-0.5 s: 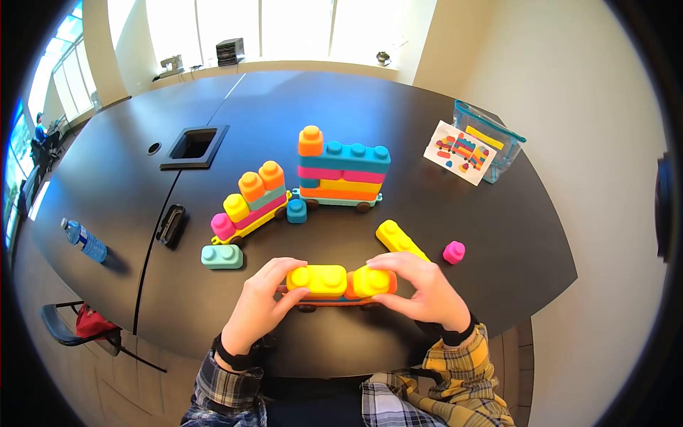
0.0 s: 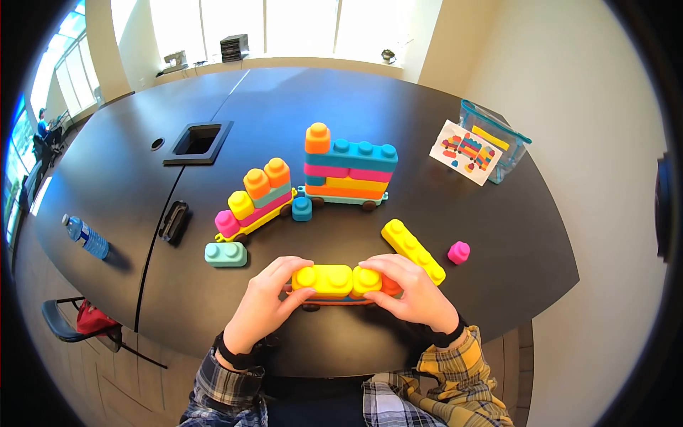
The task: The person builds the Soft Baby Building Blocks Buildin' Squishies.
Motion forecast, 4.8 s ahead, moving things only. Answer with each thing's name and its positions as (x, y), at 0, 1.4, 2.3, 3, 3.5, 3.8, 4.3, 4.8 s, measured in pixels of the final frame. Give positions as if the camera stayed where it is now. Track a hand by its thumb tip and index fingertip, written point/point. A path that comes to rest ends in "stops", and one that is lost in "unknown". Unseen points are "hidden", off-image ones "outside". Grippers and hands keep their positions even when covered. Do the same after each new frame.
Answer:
yellow single-stud block: (367, 280) (358, 293) stops
blue single-stud block: (302, 209) (370, 242) (390, 277) (384, 295) stops
long yellow four-stud block: (413, 251) (413, 251) (413, 251) (411, 255) (420, 240) (368, 252) (341, 272) (341, 270)
left hand: (309, 289)/(311, 262) (363, 258)/(371, 224) (304, 289)/(302, 260) (305, 289)/(303, 258) (298, 289)/(301, 254) (285, 276)/(273, 217) (289, 276)/(292, 242) (288, 279)/(292, 245)
right hand: (367, 293)/(364, 262) (366, 263)/(371, 216) (380, 295)/(380, 264) (405, 283)/(415, 242) (430, 264)/(441, 238) (417, 271)/(418, 234) (387, 284)/(380, 252) (386, 289)/(377, 257)

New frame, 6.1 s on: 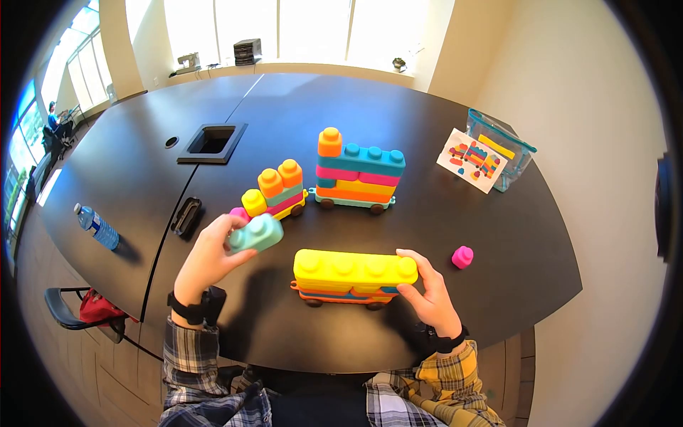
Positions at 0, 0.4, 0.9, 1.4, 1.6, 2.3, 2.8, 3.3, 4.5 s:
toy block train car with orange wheeled base: (347, 294) (351, 295) (352, 296) (346, 292) (346, 292) (349, 293) (359, 288) (434, 232) (434, 229)
yellow single-stud block: (366, 288) (366, 288) (366, 288) (366, 288) (366, 288) (366, 288) (382, 285) (448, 229) (446, 226)
blue single-stud block: (390, 289) (390, 289) (390, 289) (390, 289) (390, 289) (390, 289) (409, 286) (464, 245) (462, 241)
long yellow four-stud block: (355, 268) (355, 268) (355, 268) (355, 268) (355, 268) (355, 268) (372, 274) (445, 216) (446, 212)
mint green two-stud block: (255, 235) (360, 260) (358, 264) (358, 263) (358, 263) (358, 263) (381, 254) (455, 199) (457, 195)
pink single-stud block: (462, 257) (462, 257) (462, 257) (461, 256) (456, 242) (411, 264) (428, 259) (483, 225) (482, 221)
left hand: (253, 254)/(243, 225) (349, 275)/(357, 239) (343, 283)/(357, 236) (309, 281)/(308, 243) (308, 279)/(308, 247) (311, 279)/(311, 244) (322, 270)/(322, 238) (404, 194)/(415, 173) (196, 297)/(200, 306)
right hand: (394, 283)/(398, 249) (392, 283)/(395, 248) (389, 286)/(394, 248) (457, 263)/(466, 238) (456, 254)/(465, 230) (402, 285)/(403, 242) (391, 301)/(386, 260) (443, 259)/(451, 237) (495, 311)/(489, 317)

